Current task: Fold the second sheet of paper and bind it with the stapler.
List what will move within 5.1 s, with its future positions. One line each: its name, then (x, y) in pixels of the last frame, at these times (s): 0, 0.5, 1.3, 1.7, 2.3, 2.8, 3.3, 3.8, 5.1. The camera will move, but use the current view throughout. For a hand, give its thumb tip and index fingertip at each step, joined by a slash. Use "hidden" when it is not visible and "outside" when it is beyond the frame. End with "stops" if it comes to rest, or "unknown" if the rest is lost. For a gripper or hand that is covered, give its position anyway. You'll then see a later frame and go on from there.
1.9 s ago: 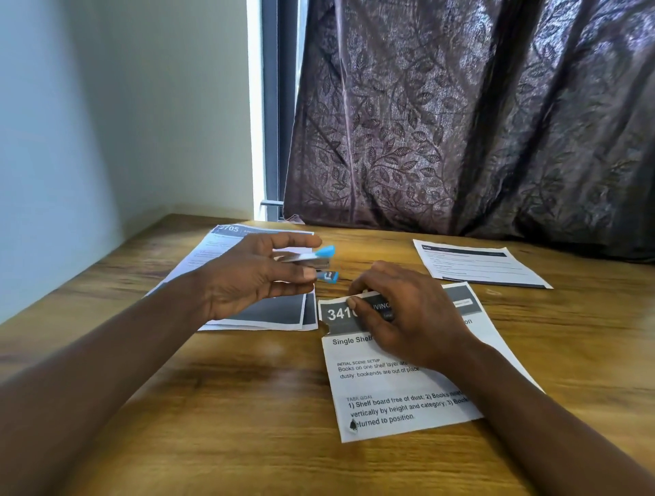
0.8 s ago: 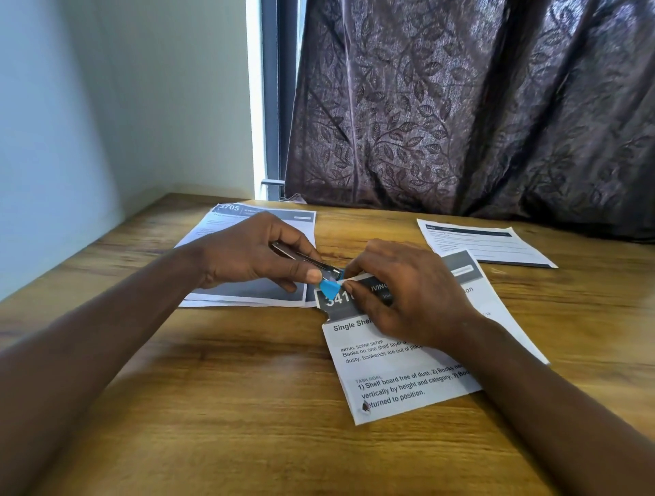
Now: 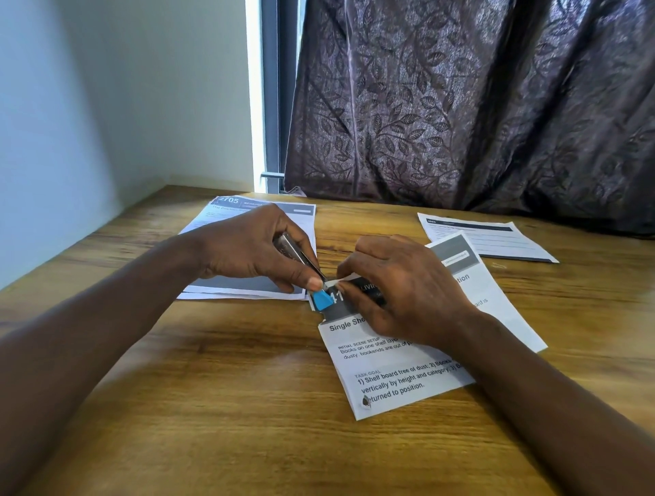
blue and silver stapler: (306, 269) (304, 271) (299, 245) (305, 260) (319, 288) stops
printed paper sheet numbered 3410: (420, 329) (421, 344) (424, 345) (440, 333) (457, 309) (411, 201) (491, 195) (492, 230) (488, 236)
left hand: (319, 278)/(320, 274) (329, 291)/(321, 282) (309, 250)/(314, 248) (321, 264)/(318, 260) (380, 261)/(375, 265) (328, 179)/(336, 181) (436, 176)/(439, 182) (436, 218)/(434, 217) (431, 205)/(415, 203)
right hand: (340, 286)/(343, 276) (316, 310)/(333, 290) (339, 286)/(328, 255) (362, 263)/(365, 269) (401, 227)/(405, 237) (505, 228)/(509, 226) (471, 256)/(479, 257) (467, 257)/(495, 245) (461, 233)/(486, 221)

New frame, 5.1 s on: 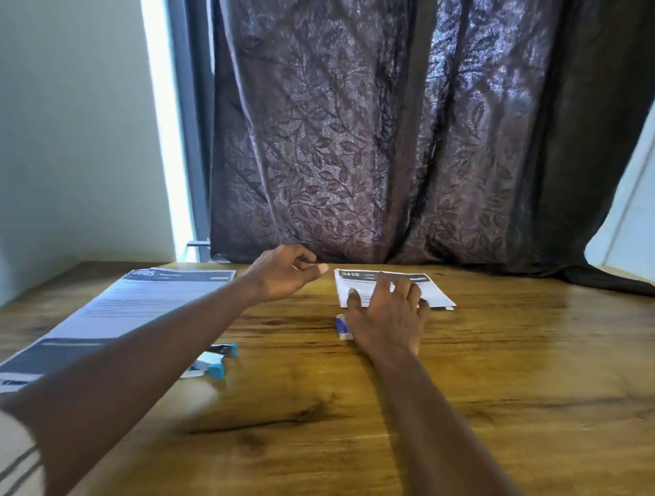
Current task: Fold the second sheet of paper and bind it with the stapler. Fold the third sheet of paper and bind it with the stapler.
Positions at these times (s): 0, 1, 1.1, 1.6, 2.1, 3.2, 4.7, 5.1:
printed paper sheet numbered 2705: (128, 310) (128, 310) (131, 319) (99, 307) (96, 261) (185, 322) (58, 403) (51, 416)
left hand: (325, 267)/(315, 265) (98, 287)/(80, 285) (86, 286)/(70, 282) (39, 237)/(43, 222) outside/(1, 205) (92, 277)/(104, 294) (26, 332)/(27, 327) (31, 350)/(43, 340)
right hand: (353, 290)/(380, 276) (186, 326)/(197, 317) (184, 327)/(195, 315) (188, 323)/(201, 298) (201, 277)/(214, 235) (215, 296)/(234, 284) (138, 346)/(128, 323) (73, 391)/(89, 354)

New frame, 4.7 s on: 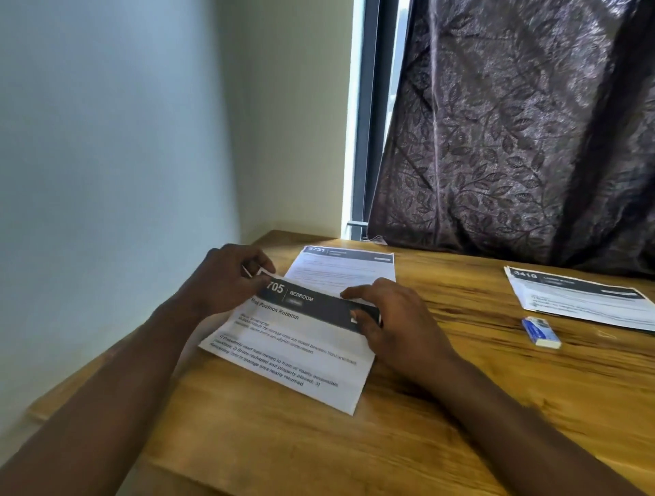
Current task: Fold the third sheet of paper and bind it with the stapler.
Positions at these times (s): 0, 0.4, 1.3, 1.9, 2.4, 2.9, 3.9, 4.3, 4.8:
printed paper sheet numbered 2705: (299, 340) (293, 348) (304, 353) (288, 350) (300, 349) (299, 349) (306, 338) (329, 338) (448, 311)
left hand: (267, 280)/(271, 277) (269, 294)/(275, 288) (303, 336)/(280, 286) (244, 337)/(220, 287) (296, 356)/(288, 341) (354, 398)/(300, 359) (301, 282)/(269, 292) (303, 257)/(303, 255) (403, 240)/(403, 244)
right hand: (351, 308)/(341, 287) (313, 333)/(313, 306) (319, 335)/(314, 306) (306, 344)/(312, 306) (318, 337)/(315, 309) (323, 333)/(317, 309) (315, 330)/(345, 302) (347, 281)/(358, 256) (444, 241)/(443, 250)

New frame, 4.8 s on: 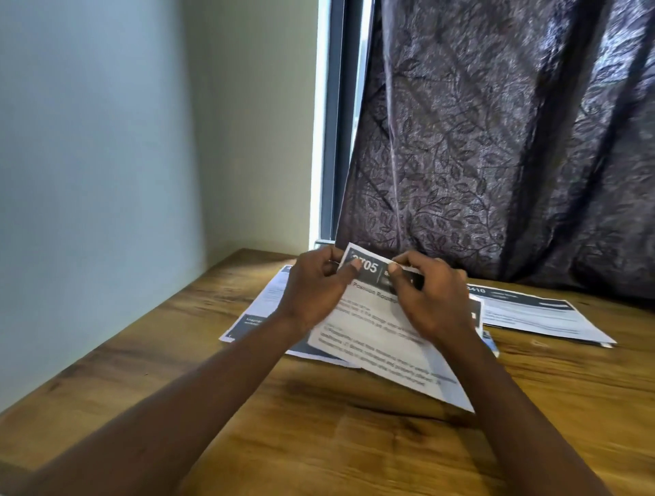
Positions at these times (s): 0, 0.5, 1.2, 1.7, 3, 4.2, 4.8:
blue and silver stapler: (365, 345) (368, 343) (318, 269) (314, 273) (317, 285) (308, 273) (310, 338)
printed paper sheet numbered 2705: (394, 327) (476, 343) (419, 341) (407, 341) (393, 349) (390, 362) (409, 359)
left hand: (356, 261)/(355, 265) (363, 348)/(376, 325) (316, 278)/(323, 261) (312, 275)/(325, 267) (328, 280)/(335, 274) (313, 256)/(322, 263) (332, 305)/(315, 315)
right hand: (392, 262)/(391, 271) (438, 274)/(450, 293) (370, 289)/(372, 289) (353, 295)/(362, 289) (334, 309)/(352, 302) (349, 302)/(348, 305) (373, 295)/(376, 309)

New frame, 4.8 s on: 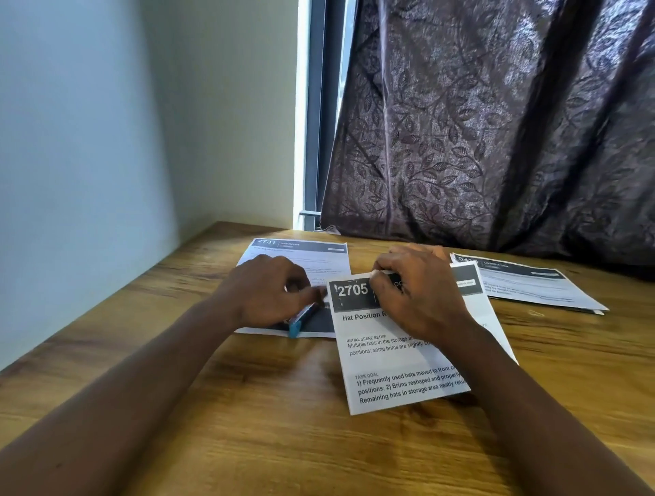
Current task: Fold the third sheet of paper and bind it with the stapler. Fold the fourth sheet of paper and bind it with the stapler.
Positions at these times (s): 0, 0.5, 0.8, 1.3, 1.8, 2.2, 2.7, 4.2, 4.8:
printed paper sheet numbered 2705: (418, 337) (420, 315) (385, 252) (512, 223) (523, 276) (523, 281) stops
printed paper sheet numbered 2731: (307, 272) (307, 272) (307, 272) (307, 272) (307, 272) (307, 272) (307, 272) (275, 279) (249, 235)
left hand: (327, 280)/(307, 292) (348, 292)/(354, 292) (317, 253)/(325, 256) (453, 212)/(457, 215) (478, 253)/(468, 253) (472, 265)/(463, 260) (453, 230)/(442, 228) (244, 257)/(240, 244) (209, 198)/(204, 181)
right hand: (374, 268)/(377, 283) (398, 242)/(400, 246) (510, 236)/(504, 236) (508, 310)/(516, 305) (511, 309)/(515, 306) (506, 310)/(529, 293) (512, 295)/(527, 282) (307, 293)/(307, 287) (311, 299)/(316, 272)

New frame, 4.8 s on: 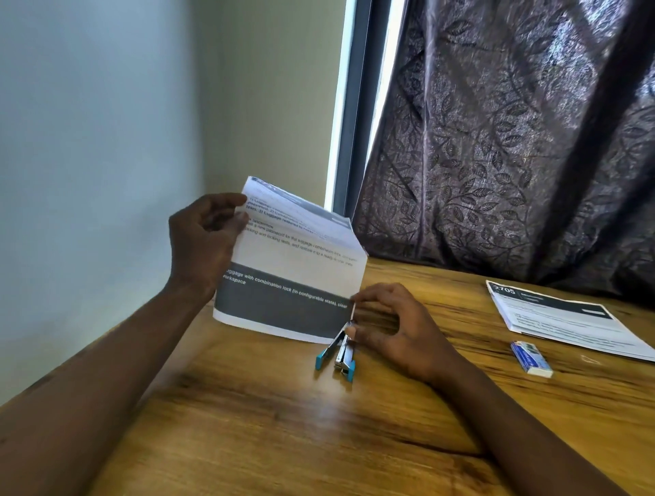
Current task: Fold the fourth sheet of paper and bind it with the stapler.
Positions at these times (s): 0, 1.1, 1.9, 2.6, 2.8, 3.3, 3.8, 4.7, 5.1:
printed paper sheet numbered 2731: (294, 262) (376, 258) (368, 309) (433, 341) (441, 352) (425, 346) stops
left hand: (247, 216)/(244, 199) (313, 261)/(306, 249) (315, 290)/(312, 240) (383, 319)/(385, 298) (434, 337)/(428, 309) (462, 364)/(447, 322) (462, 367)/(451, 323) (458, 393)/(423, 331) (468, 403)/(423, 337)
right hand: (346, 329)/(351, 299) (418, 272)/(433, 254) (405, 286)/(409, 264) (489, 324)/(497, 310) (486, 329)/(490, 314) (479, 345)/(485, 323) (449, 335)/(449, 325) (443, 332)/(451, 331) (443, 331)/(451, 331)

